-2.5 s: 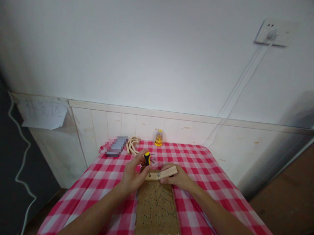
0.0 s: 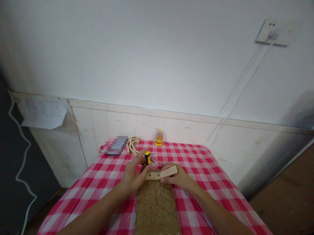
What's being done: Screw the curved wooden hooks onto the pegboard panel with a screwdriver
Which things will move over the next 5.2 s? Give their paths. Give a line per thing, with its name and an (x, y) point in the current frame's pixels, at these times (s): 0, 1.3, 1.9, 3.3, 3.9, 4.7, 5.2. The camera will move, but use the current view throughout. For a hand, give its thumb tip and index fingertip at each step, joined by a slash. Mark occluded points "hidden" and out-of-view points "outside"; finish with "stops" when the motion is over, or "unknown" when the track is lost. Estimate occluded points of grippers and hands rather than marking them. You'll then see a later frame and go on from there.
yellow and black screwdriver: (148, 159) (148, 159) (148, 159) (149, 159) (148, 159) (157, 163) (157, 162)
left hand: (148, 164)/(147, 148) (149, 164)/(147, 148) (149, 164)/(147, 147) (149, 165)/(147, 148) (149, 166)/(148, 149) (155, 170)/(157, 164) (154, 169)/(156, 164)
right hand: (160, 182)/(162, 174) (161, 182)/(162, 173) (161, 182)/(162, 173) (161, 182)/(163, 173) (161, 182)/(163, 173) (164, 167)/(165, 155) (162, 162)/(159, 155)

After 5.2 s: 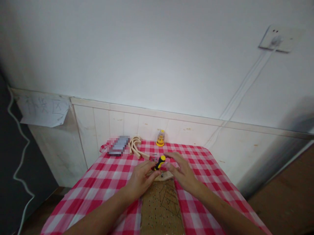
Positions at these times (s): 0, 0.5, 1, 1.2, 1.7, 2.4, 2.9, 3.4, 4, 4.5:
yellow and black screwdriver: (160, 163) (170, 157) (170, 159) (170, 160) (168, 161) stops
left hand: (158, 170)/(159, 164) (158, 174)/(158, 157) (157, 177)/(159, 161) (157, 179)/(158, 161) (156, 179)/(158, 162) (156, 178)/(158, 162) (157, 179)/(158, 162) (156, 178)/(158, 164) (156, 178)/(153, 173) (155, 178)/(154, 173)
right hand: (166, 163)/(163, 155) (169, 155)/(169, 153) (171, 159)/(173, 148) (170, 160)/(172, 149) (169, 161)/(169, 151) (166, 162)/(170, 151) (166, 162)/(168, 152) (169, 163)/(169, 152) stops

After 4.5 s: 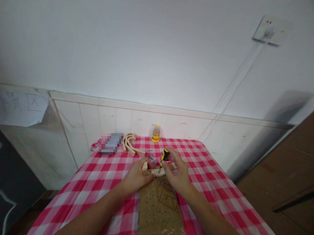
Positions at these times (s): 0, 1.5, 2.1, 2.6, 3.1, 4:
curved wooden hook with two screws: (159, 172) (159, 172) (158, 172) (151, 175) (151, 175) (158, 172)
left hand: (152, 174)/(151, 169) (153, 174)/(152, 168) (158, 176)/(154, 161) (156, 118)/(158, 122) (158, 122)/(155, 118) (150, 176)/(152, 165)
right hand: (164, 160)/(165, 147) (164, 161)/(165, 148) (163, 160)/(164, 147) (160, 157)/(165, 144) (160, 166)/(163, 151) (163, 161)/(164, 148)

